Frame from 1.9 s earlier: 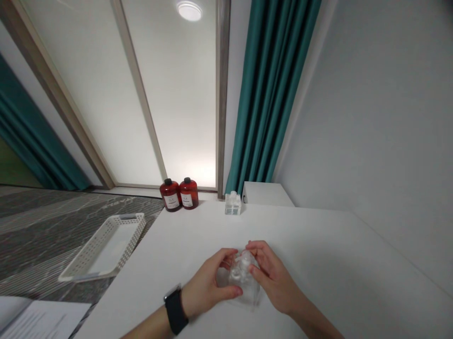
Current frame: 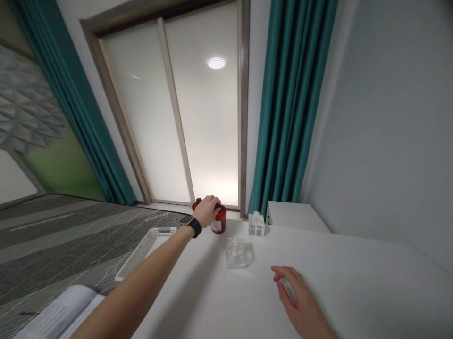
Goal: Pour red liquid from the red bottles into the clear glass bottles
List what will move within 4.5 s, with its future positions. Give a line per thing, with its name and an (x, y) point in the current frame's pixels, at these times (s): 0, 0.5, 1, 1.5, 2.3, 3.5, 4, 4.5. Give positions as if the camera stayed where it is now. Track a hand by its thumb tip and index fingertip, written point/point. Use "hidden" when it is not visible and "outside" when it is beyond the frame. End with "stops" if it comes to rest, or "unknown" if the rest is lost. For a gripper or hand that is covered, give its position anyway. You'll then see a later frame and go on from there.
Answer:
red bottle with white label: (219, 220) (214, 249) (213, 251) (223, 252) (226, 254) (240, 266) (236, 263) (240, 267)
clear square glass bottle: (239, 254) (239, 254) (240, 252) (273, 243) (280, 240) stops
clear square glass bottle: (256, 226) (256, 226) (256, 226) (256, 226) (255, 223) (279, 309) stops
small black screw cap: hidden (213, 230) (213, 234) (222, 235) (226, 238) (242, 248) (246, 250) (246, 255)
left hand: (218, 208)/(221, 207) (214, 231)/(217, 230) (216, 257)/(211, 229) (224, 263)/(222, 238) (228, 268)/(226, 240) (245, 281)/(241, 250) (242, 280)/(237, 248) (247, 289)/(241, 252)
right hand: (280, 282)/(271, 272) (277, 283)/(268, 271) (246, 262)/(243, 238) (274, 247)/(275, 234) (256, 222)/(251, 213) (267, 258)/(258, 251) (240, 254)/(243, 252) (246, 262)/(243, 257)

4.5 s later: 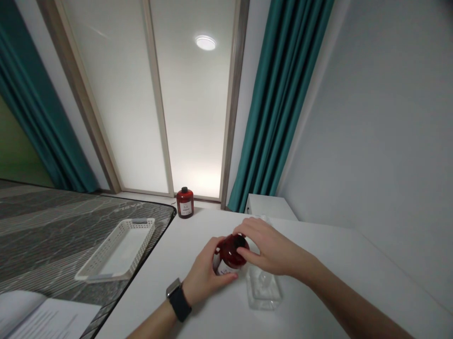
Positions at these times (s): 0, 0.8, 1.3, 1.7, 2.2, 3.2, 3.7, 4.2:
red bottle with white label: (231, 255) (231, 254) (231, 254) (231, 253) (230, 254) (231, 244) stops
small black screw cap: (241, 243) (243, 241) (243, 243) (242, 241) (241, 243) (285, 253) (288, 255) (288, 255)
left hand: (236, 275)/(230, 241) (235, 272)/(230, 241) (234, 272)/(230, 241) (234, 272)/(229, 240) (233, 272)/(229, 239) (228, 246)/(217, 219) (262, 304)/(258, 263) (264, 308)/(260, 270)
right hand: (239, 249)/(236, 245) (242, 247)/(240, 245) (244, 250)/(235, 242) (243, 246)/(237, 238) (243, 246)/(236, 247) (287, 255)/(286, 248) (274, 271)/(269, 265) (268, 281)/(262, 277)

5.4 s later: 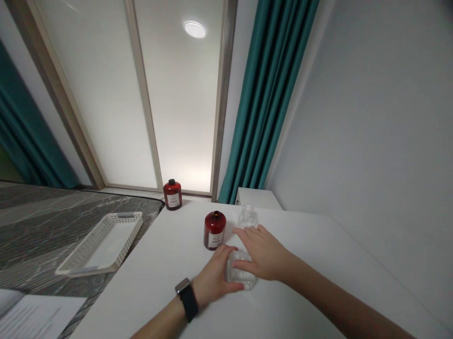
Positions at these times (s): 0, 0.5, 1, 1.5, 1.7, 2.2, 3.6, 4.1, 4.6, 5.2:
clear bottle cap with tube: hidden hidden hidden (244, 256) (245, 252) (250, 244) (264, 243) (265, 243) (273, 245) (281, 247)
right hand: (236, 265)/(232, 243) (233, 257)/(233, 253) (236, 265)/(236, 245) (245, 254)/(242, 254) (238, 264)/(237, 260) (249, 253)/(243, 239) (266, 240)/(269, 239) (265, 242)/(268, 240) unknown

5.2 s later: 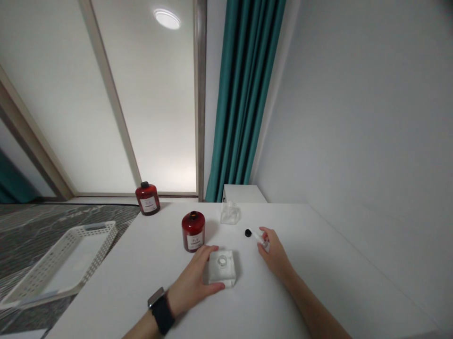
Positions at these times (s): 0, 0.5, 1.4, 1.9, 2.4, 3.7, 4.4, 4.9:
red bottle with white label: (193, 233) (193, 233) (193, 233) (193, 233) (192, 233) (194, 245) stops
clear square glass bottle: (222, 268) (221, 268) (222, 268) (222, 270) (220, 267) (223, 251) stops
clear bottle cap with tube: (262, 240) (257, 241) (249, 238) stops
left hand: (218, 285)/(219, 250) (219, 285)/(220, 250) (219, 288)/(219, 248) (189, 237)/(178, 219) (197, 238)/(192, 217) (195, 259)/(196, 229) (195, 260)/(197, 233) (195, 262)/(197, 233)
right hand: (262, 244)/(259, 230) (259, 246)/(256, 229) (256, 250)/(252, 239) (230, 286)/(227, 249) (221, 285)/(221, 253) (222, 264)/(227, 232) (224, 263)/(225, 231) (225, 262)/(226, 228)

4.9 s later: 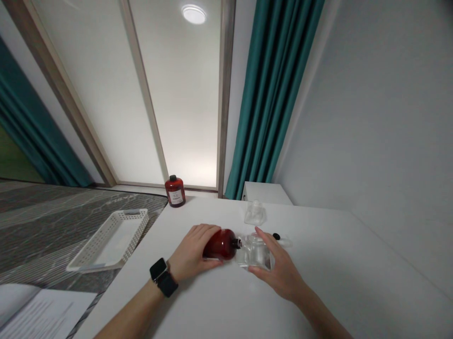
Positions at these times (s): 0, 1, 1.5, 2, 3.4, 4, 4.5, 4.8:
clear square glass bottle: (254, 252) (262, 252) (264, 248) stops
left hand: (222, 261)/(224, 231) (224, 266)/(225, 233) (225, 267)/(225, 233) (225, 267)/(224, 233) (225, 268)/(225, 233) stops
right hand: (252, 266)/(254, 230) (259, 267)/(259, 235) (261, 264)/(259, 233) stops

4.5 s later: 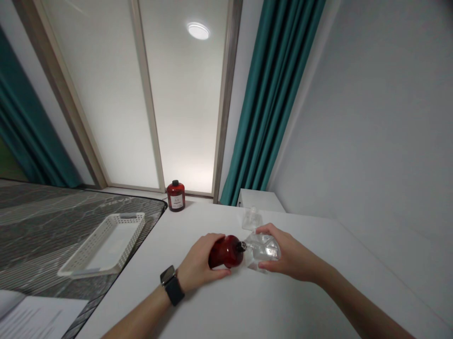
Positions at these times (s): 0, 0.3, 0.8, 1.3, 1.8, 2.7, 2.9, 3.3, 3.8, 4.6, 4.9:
red bottle with white label: (226, 252) (226, 252) (226, 252) (227, 252) (228, 252) (229, 255) (229, 256) (232, 258) (234, 259) stops
clear square glass bottle: (263, 250) (263, 250) (264, 250) (265, 250) (265, 250) (266, 252) (268, 252) (270, 254) stops
left hand: (227, 272)/(227, 238) (227, 273)/(227, 238) (226, 272)/(226, 238) (228, 273)/(227, 238) (229, 274)/(227, 239) (231, 276)/(229, 241) (232, 277)/(230, 241) (234, 281)/(232, 244) (236, 282)/(233, 245) (237, 285)/(234, 246) (238, 286)/(234, 246)
right hand: (261, 265)/(256, 235) (261, 265)/(256, 235) (261, 264)/(255, 235) (262, 263)/(256, 233) (262, 262)/(256, 234) (263, 264)/(256, 235) (264, 265)/(257, 236) (268, 267)/(259, 236) stops

